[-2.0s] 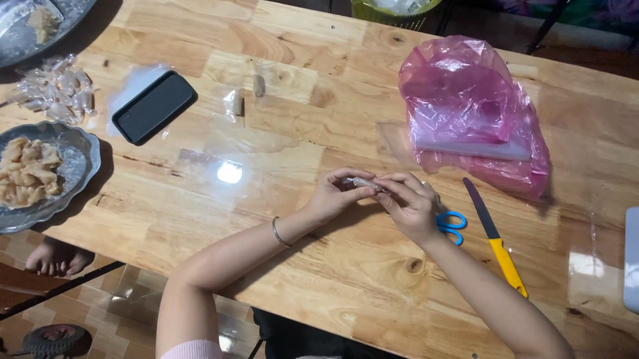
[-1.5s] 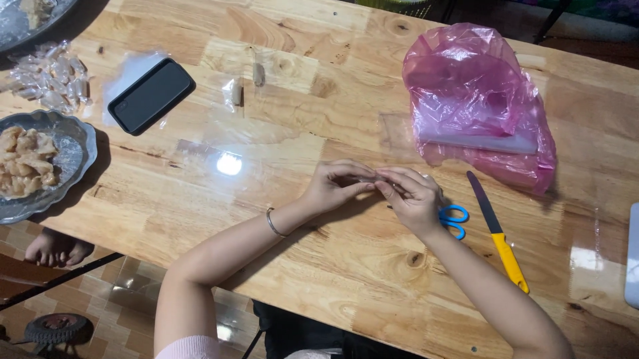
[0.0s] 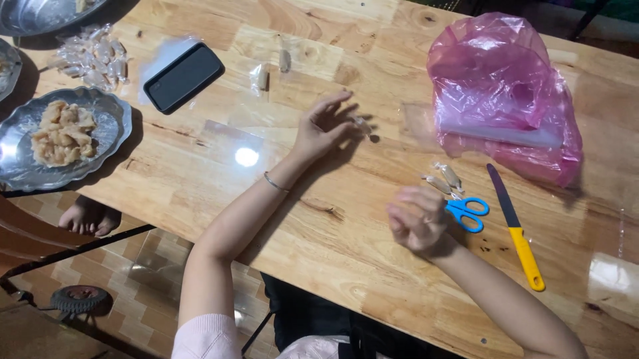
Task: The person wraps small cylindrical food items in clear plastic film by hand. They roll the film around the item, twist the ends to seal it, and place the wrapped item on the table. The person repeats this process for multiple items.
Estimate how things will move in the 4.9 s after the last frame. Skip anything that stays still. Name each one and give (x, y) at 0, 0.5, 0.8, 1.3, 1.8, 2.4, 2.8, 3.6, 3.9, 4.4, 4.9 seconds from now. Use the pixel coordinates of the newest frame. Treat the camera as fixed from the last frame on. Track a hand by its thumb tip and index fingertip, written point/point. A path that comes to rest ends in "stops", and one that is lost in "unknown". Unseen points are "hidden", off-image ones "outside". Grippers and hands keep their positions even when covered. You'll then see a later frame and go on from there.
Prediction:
plastic-wrapped beige candy roll: (361, 125) (342, 135) (390, 173) (404, 201) (399, 201) (400, 205) (394, 221) (399, 229) (403, 206) (388, 211) (379, 230)
left hand: (356, 130)/(349, 97) (334, 137)/(343, 126) (378, 179)/(386, 170) (388, 203)/(393, 199) (371, 200)/(380, 195) (376, 197)/(386, 190) (372, 224)/(377, 232) (380, 225)/(388, 218) (375, 199)/(386, 196) (393, 228)/(405, 205) (384, 221)/(393, 234)
right hand: (392, 214)/(390, 208) (362, 236)/(357, 230) (401, 188)/(410, 168) (426, 207)/(422, 198) (416, 207)/(421, 205) (410, 220)/(415, 235) (423, 212)/(416, 214) (409, 228)/(416, 245) (440, 209)/(409, 201) (398, 217)/(380, 219) (396, 221)/(393, 203)

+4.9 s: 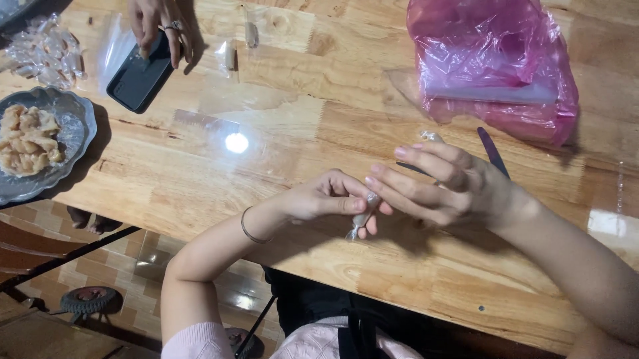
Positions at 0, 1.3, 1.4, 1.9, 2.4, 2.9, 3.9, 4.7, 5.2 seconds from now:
plastic-wrapped beige candy roll: (363, 212) (386, 195) (375, 200) (381, 212) (369, 218) (366, 210) (377, 201) (377, 213) (378, 220)
left hand: (368, 203)/(380, 214) (372, 201)/(385, 193) (378, 206)/(384, 191) (364, 209)/(373, 216) (354, 227)/(361, 238) (353, 219)/(358, 233) (355, 190)/(370, 193) (372, 225)/(386, 218) (378, 231)/(384, 216)
right hand: (380, 202)/(375, 183) (398, 193)/(402, 202) (399, 198)/(403, 174) (405, 208)/(402, 202) (391, 210)/(385, 203) (384, 202)/(377, 192) (389, 206)/(396, 214) (395, 216)/(406, 237) (392, 226)/(400, 238)

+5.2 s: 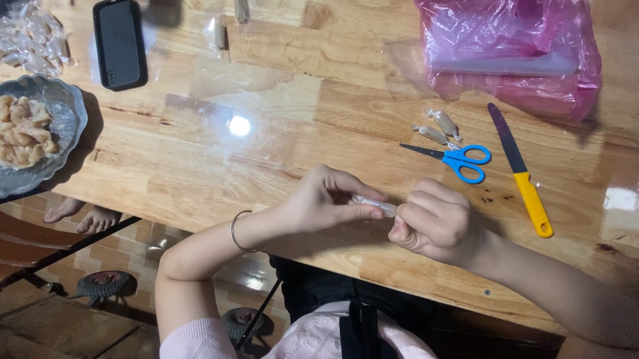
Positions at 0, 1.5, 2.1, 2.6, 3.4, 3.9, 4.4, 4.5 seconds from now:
plastic-wrapped beige candy roll: (380, 206) (382, 211) (367, 186) (394, 230) (367, 218) (323, 199) (269, 123) (268, 122)
left hand: (381, 218)/(387, 201) (381, 221)/(384, 206) (375, 196)/(375, 176) (388, 234)/(391, 206) (378, 234)/(379, 209) (338, 209)/(332, 164) (292, 132)/(258, 79) (291, 131)/(258, 78)
right hand: (396, 212)/(405, 224) (394, 214)/(400, 212) (396, 212)/(388, 212) (392, 215)/(391, 216) (387, 216)/(387, 214) (341, 161)/(346, 166) (273, 77)/(281, 81) (272, 77)/(280, 81)

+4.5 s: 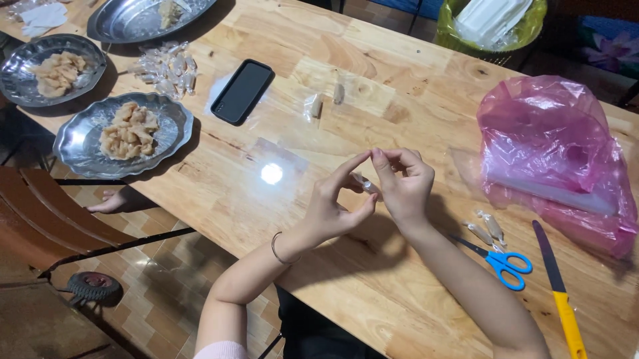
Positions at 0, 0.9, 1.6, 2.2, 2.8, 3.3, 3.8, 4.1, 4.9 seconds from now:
plastic-wrapped beige candy roll: (364, 183) (374, 191) (414, 191) (434, 222) (468, 240) (463, 220) (450, 240) (438, 257) (452, 283)
left hand: (379, 195)/(370, 150) (389, 204)/(377, 156) (430, 209)/(422, 155) (432, 226)/(427, 207) (466, 250)/(472, 235) (453, 258)/(464, 202) (425, 239)/(440, 236) (422, 240)/(436, 233) (461, 295)/(471, 281)
right hand: (370, 151)/(374, 155) (377, 157)/(380, 162) (433, 155)/(427, 157) (468, 231)/(463, 218) (484, 237)/(486, 237) (493, 225)/(489, 235) (485, 241)/(484, 246) (459, 267)/(461, 283) (479, 295)/(487, 288)

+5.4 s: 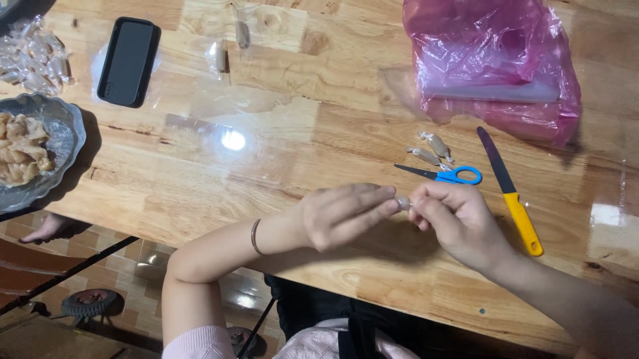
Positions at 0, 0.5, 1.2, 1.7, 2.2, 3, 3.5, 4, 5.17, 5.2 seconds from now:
plastic-wrapped beige candy roll: (402, 203) (412, 170) (410, 155) stops
plastic-wrapped beige candy roll: (243, 34) (243, 34) (243, 34) (243, 34) (289, 85) (365, 168) (370, 169) stops
left hand: (388, 217)/(394, 214) (391, 202)/(380, 144) (360, 168)/(356, 137) (361, 166)/(347, 126) (246, 31)/(233, 46) (358, 177)/(357, 152) (354, 163)/(357, 156) (352, 168)/(353, 158) (346, 175)/(354, 172) (349, 175)/(355, 171)
right hand: (419, 205)/(416, 213) (431, 179)/(430, 174) (412, 246)/(416, 257) (374, 217)/(367, 206) (368, 219)/(362, 212) (381, 179)/(382, 160) (374, 176)/(377, 161) (377, 174)/(381, 163) stops

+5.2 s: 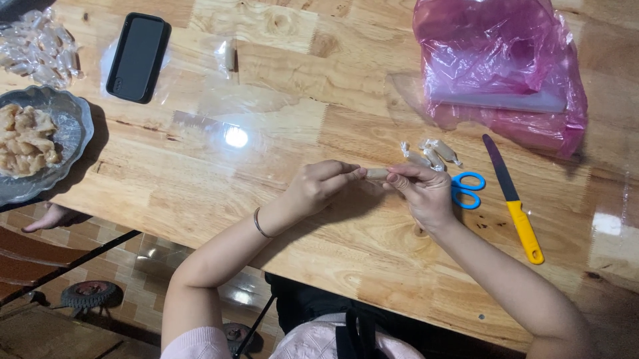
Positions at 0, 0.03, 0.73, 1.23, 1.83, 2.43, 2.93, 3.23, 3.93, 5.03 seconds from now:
plastic-wrapped beige candy roll: (376, 174) (377, 173) (373, 176) (373, 175) (368, 177) stops
left hand: (353, 177)/(361, 174) (357, 178)/(362, 173) (360, 175)/(358, 170) (368, 184)/(366, 167) (365, 189)/(364, 166) (371, 188)/(369, 169) (368, 186)/(366, 171) (367, 185)/(364, 169) (361, 178)/(358, 173) (366, 192)/(365, 167)
right hand: (388, 175)/(389, 170) (388, 175)/(390, 170) (384, 180)/(388, 173) (382, 180)/(387, 174) (399, 172)/(386, 169) (374, 189)/(374, 171) (371, 188)/(371, 174) (373, 187)/(373, 174) (372, 183)/(372, 177) (377, 189)/(380, 176)

